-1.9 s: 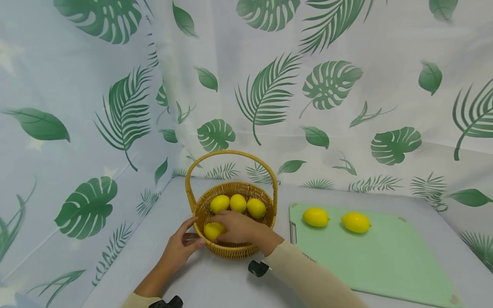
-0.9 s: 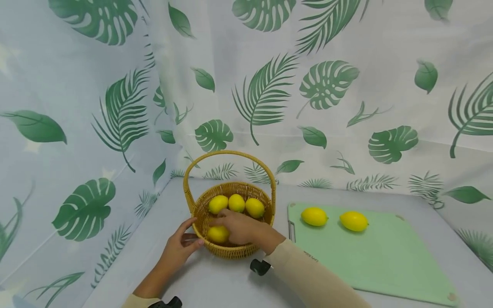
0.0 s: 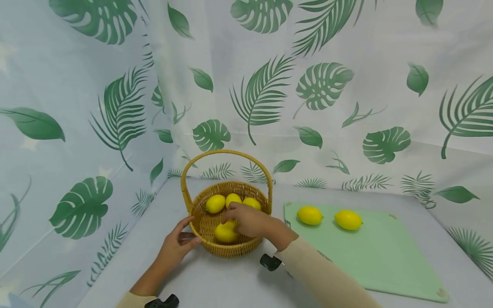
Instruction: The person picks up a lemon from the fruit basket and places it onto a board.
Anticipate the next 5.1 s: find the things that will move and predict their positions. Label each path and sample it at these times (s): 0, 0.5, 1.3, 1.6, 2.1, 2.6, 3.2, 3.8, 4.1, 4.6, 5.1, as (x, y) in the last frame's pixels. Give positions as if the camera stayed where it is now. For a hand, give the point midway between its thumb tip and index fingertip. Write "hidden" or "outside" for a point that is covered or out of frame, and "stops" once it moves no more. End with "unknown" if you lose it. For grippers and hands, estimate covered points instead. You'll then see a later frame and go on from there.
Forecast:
yellow lemon: (226, 232) (225, 234) (229, 230) (234, 226) (245, 222) (249, 220) (260, 223) (279, 220) (288, 220) (306, 223) (325, 227)
right hand: (237, 227) (235, 232) (237, 229) (242, 227) (252, 222) (256, 221) (267, 225) (284, 222) (294, 223) (311, 225) (330, 229)

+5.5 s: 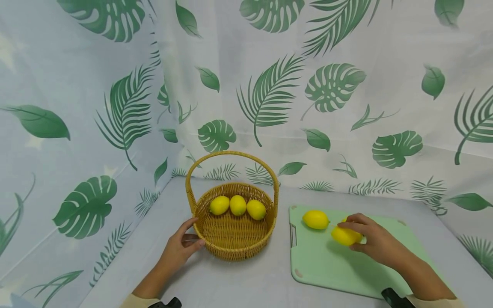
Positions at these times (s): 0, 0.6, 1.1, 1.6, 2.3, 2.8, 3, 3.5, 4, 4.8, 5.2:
yellow lemon: (347, 234) (366, 234) (383, 234) (392, 234) (401, 233) (397, 230) (397, 230) (396, 232) (399, 233) stops
right hand: (351, 236) (370, 235) (387, 235) (396, 236) (405, 233) (402, 230) (403, 231) (402, 232) (404, 232) (382, 223) (358, 219)

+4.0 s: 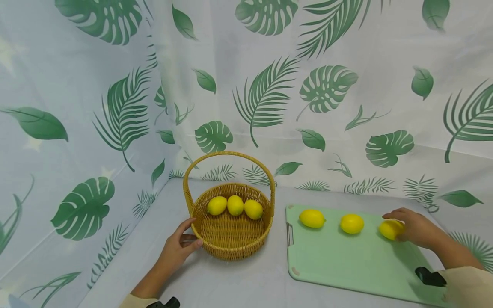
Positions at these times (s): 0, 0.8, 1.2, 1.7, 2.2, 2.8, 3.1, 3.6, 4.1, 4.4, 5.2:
right hand: (397, 229) (376, 221) (353, 217) (329, 215) (302, 213) (283, 215) (279, 216) (265, 223) (249, 226) (245, 225) (246, 210)

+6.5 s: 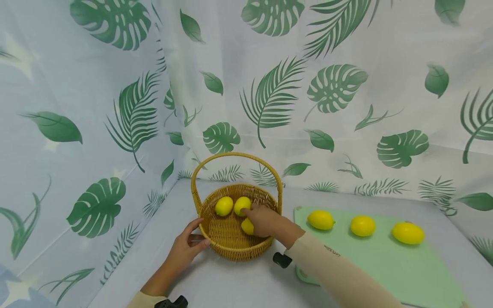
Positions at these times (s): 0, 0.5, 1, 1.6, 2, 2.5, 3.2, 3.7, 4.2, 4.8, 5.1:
yellow lemon: (249, 226) (246, 226) (244, 227) (252, 228) (259, 226) (276, 231) (297, 238) (305, 244) (312, 249) (318, 253) (322, 256)
right hand: (255, 220) (252, 221) (253, 223) (260, 227) (266, 227) (283, 230) (303, 240) (310, 246) (318, 250) (325, 253) (329, 255)

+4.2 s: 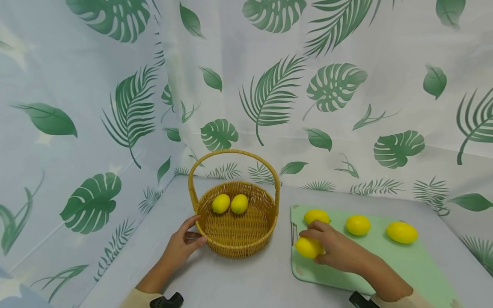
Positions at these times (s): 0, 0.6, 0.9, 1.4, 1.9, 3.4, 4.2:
yellow lemon: (309, 247) (315, 251) (319, 254) (322, 255) (323, 256) (325, 252) (328, 256)
right hand: (314, 248) (321, 251) (325, 253) (327, 255) (330, 256) (328, 254) (334, 257)

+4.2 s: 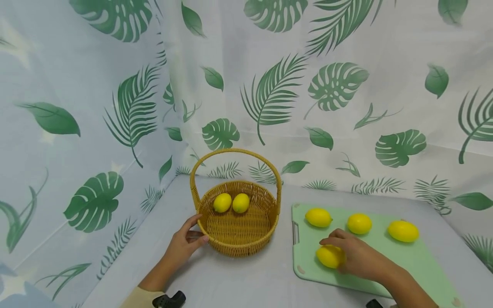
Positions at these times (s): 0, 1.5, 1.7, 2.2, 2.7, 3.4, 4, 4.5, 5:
right hand: (336, 256) (328, 252) (326, 251) (312, 246) (291, 238) (264, 231) (249, 224) (243, 216) (241, 212)

